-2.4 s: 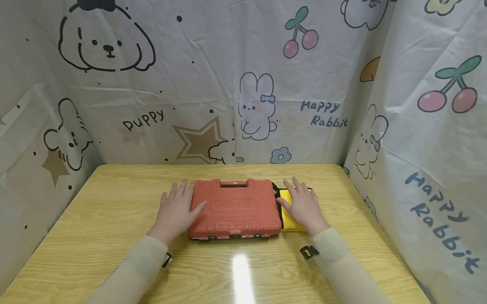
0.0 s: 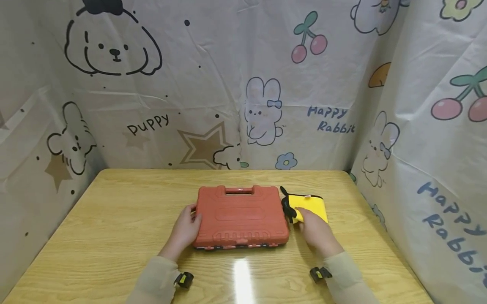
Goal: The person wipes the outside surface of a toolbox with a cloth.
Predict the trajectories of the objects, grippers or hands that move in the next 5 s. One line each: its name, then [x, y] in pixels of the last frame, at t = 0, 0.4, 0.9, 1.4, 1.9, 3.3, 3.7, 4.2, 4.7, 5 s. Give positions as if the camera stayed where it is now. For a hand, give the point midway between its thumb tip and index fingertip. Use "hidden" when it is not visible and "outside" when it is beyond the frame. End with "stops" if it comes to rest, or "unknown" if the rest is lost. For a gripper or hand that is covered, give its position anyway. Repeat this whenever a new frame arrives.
yellow cloth with black trim: [306, 209] [316, 201] [280, 169] [229, 170] [216, 183] [219, 200] [221, 208] [223, 224] [228, 232] [230, 225]
right hand: [291, 212] [315, 198] [280, 164] [233, 169] [207, 189] [205, 210] [207, 220] [210, 237] [218, 243] [219, 236]

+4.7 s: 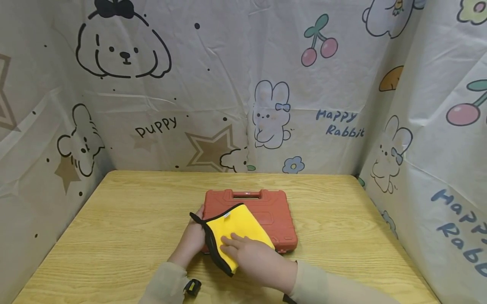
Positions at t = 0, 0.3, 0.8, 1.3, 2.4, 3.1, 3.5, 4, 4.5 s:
yellow cloth with black trim: [237, 237] [238, 230] [240, 214] [243, 204] [246, 196] [245, 214] [247, 228] [255, 241] [254, 234]
right hand: [226, 247] [227, 240] [229, 223] [231, 209] [232, 201] [232, 224] [236, 238] [244, 250] [245, 241]

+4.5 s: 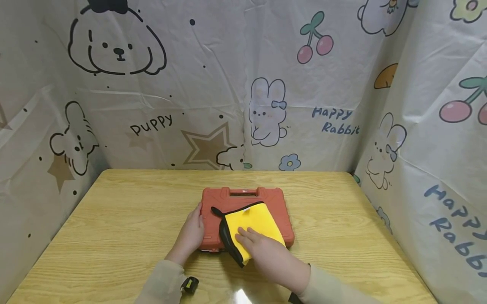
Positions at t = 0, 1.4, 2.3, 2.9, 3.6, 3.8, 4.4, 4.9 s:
yellow cloth with black trim: [251, 231] [258, 201] [260, 196] [263, 212] [266, 234] [266, 238] [267, 236] [271, 217]
right hand: [241, 239] [243, 207] [245, 201] [251, 220] [258, 240] [259, 244] [260, 241] [261, 225]

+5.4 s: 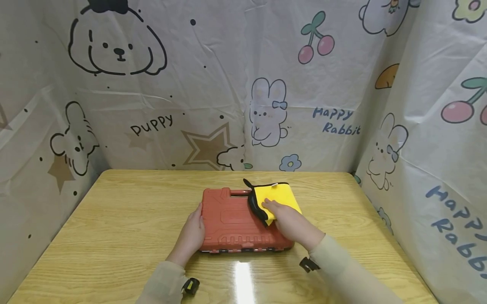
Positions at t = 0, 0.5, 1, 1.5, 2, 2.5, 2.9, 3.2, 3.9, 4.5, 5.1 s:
yellow cloth with black trim: [275, 203] [276, 193] [276, 189] [277, 189] [280, 194] [284, 211] [286, 222] [286, 230] [287, 240] [286, 244] [288, 226]
right hand: [263, 208] [264, 196] [267, 191] [269, 189] [271, 197] [274, 216] [276, 229] [277, 236] [279, 248] [280, 252] [287, 226]

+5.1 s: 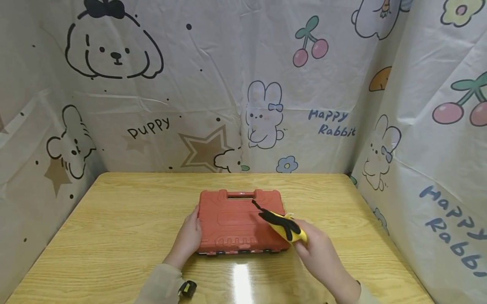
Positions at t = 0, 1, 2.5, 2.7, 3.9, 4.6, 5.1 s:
yellow cloth with black trim: [285, 227] [252, 169] [216, 183] [220, 183] [240, 183] [250, 182] [260, 183]
right hand: [283, 227] [252, 165] [215, 190] [218, 191] [240, 189] [252, 186] [261, 187]

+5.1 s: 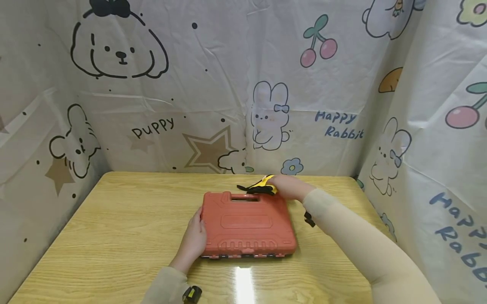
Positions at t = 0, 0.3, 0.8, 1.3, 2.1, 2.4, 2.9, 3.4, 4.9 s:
yellow cloth with black trim: [264, 185] [271, 185] [277, 185] [287, 189] [299, 213] [303, 226] [307, 238] [309, 246] [314, 270]
right hand: [266, 189] [271, 189] [277, 187] [283, 196] [289, 208] [292, 219] [296, 234] [299, 243] [295, 265]

